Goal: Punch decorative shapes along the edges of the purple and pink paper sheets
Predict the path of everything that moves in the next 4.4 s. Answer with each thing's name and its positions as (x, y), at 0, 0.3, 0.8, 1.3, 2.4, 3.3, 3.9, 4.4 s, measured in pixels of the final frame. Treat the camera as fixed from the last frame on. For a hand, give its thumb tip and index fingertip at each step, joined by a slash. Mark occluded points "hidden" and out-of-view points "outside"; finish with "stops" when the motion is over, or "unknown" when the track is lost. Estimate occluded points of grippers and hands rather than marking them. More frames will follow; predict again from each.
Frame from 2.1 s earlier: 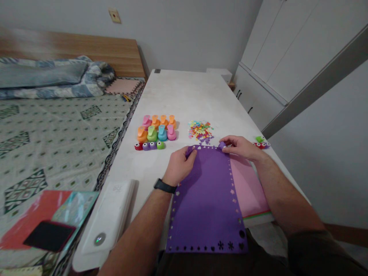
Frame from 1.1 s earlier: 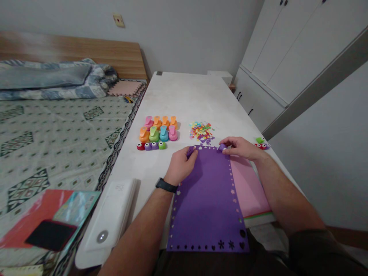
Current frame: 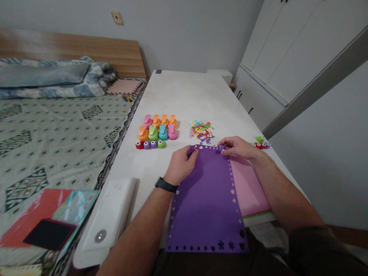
small purple craft punch: (221, 148) (222, 148) (221, 148) (221, 141) (220, 136) (219, 137) (225, 135) (226, 134)
left hand: (198, 150)/(196, 156) (198, 150)/(196, 157) (198, 150)/(196, 157) (197, 150)/(195, 157) (198, 152)/(195, 159) (206, 161)/(199, 169) stops
right hand: (222, 155)/(218, 148) (221, 155)/(218, 149) (219, 154)/(218, 150) (221, 143)/(218, 139) (221, 134)/(217, 134) (221, 133)/(217, 136) (229, 127)/(220, 137) (231, 126)/(218, 136)

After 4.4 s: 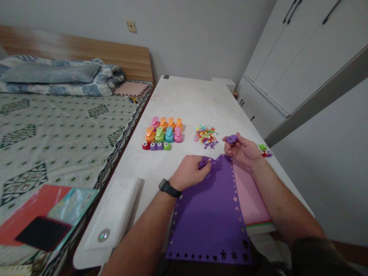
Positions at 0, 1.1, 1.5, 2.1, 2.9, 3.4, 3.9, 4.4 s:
small purple craft punch: (232, 140) (217, 139) (216, 139) (216, 139) (219, 142) (222, 138) (203, 142) (172, 149)
right hand: (238, 132)/(224, 142) (213, 135)/(217, 137) (212, 135)/(217, 137) (212, 135)/(216, 137) (215, 140)/(219, 141) (218, 134)/(222, 136) (199, 141)/(201, 140) (171, 148)/(174, 147)

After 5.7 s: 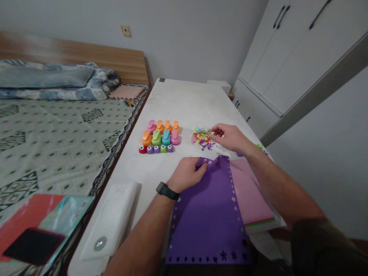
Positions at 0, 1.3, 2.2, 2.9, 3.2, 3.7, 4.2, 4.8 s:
small green craft punch: (260, 147) (232, 145) (227, 152) (229, 153) (229, 151) stops
left hand: (207, 164)/(201, 172) (201, 157)/(196, 165) (202, 157)/(199, 162) (200, 156)/(196, 163) stops
right hand: (211, 137)/(212, 133) (234, 148)/(234, 143) (226, 159)/(223, 151) (227, 159)/(224, 151) (226, 158)/(225, 149) (225, 158)/(224, 150) (225, 157)/(224, 150) (225, 154)/(223, 152)

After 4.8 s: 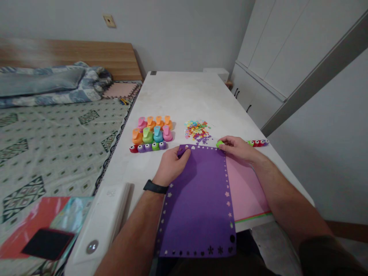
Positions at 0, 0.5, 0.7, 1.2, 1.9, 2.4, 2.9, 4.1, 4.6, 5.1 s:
right hand: (219, 147)/(218, 145) (220, 154)/(218, 145) (220, 155)/(219, 146) (220, 154)/(219, 145) (219, 154)/(219, 146) (219, 154)/(216, 147) (219, 156)/(217, 151) (217, 156)/(217, 152) (216, 154)/(215, 150) (222, 138)/(220, 138)

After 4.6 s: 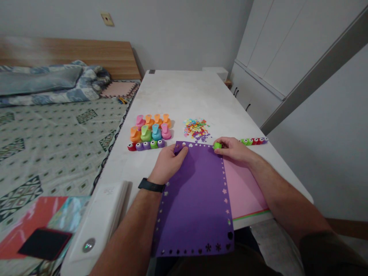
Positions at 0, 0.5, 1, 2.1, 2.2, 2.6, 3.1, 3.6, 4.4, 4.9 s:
small green craft punch: (217, 146) (221, 136) (220, 138) (220, 145) stops
left hand: (189, 148)/(185, 156) (187, 148)/(183, 157) (186, 148)/(182, 155) (185, 147)/(182, 154) (185, 147)/(182, 154) (185, 147)/(182, 154) (185, 147)/(182, 154) (185, 147)/(183, 154) (185, 148)/(183, 155) (185, 143)/(174, 127)
right hand: (214, 152)/(214, 148) (221, 136)/(219, 136) (220, 137)/(218, 137) (219, 148)/(216, 144) (219, 149)/(216, 144) (219, 149)/(216, 145) (219, 151)/(216, 147) (219, 152)/(216, 148) (217, 152)/(216, 147) (216, 151)/(215, 147)

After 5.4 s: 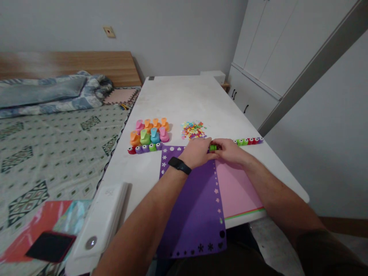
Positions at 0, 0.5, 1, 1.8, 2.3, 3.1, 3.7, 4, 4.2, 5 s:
purple paper sheet with punched edges: (190, 196) (190, 199) (190, 199) (187, 205) (188, 207) stops
small green craft punch: (213, 148) (213, 150) (213, 150) (211, 143) (212, 140) (208, 139) (206, 137) (187, 135) (172, 143) (163, 147)
left hand: (219, 156)/(212, 147) (217, 158)/(212, 149) (216, 157)/(212, 150) (199, 150)/(199, 153) (198, 153)/(198, 155) (198, 155)/(197, 154) (197, 157)/(194, 155) (196, 157)/(194, 155) (195, 157)/(195, 156) (192, 155)/(193, 155)
right hand: (214, 154)/(209, 150) (214, 156)/(210, 154) (213, 157)/(210, 153) (210, 144)/(207, 144) (213, 136)/(210, 143) (211, 136)/(207, 140) (209, 134)/(208, 134) (189, 133)/(189, 135) (170, 141)/(173, 142) (187, 138)/(190, 137)

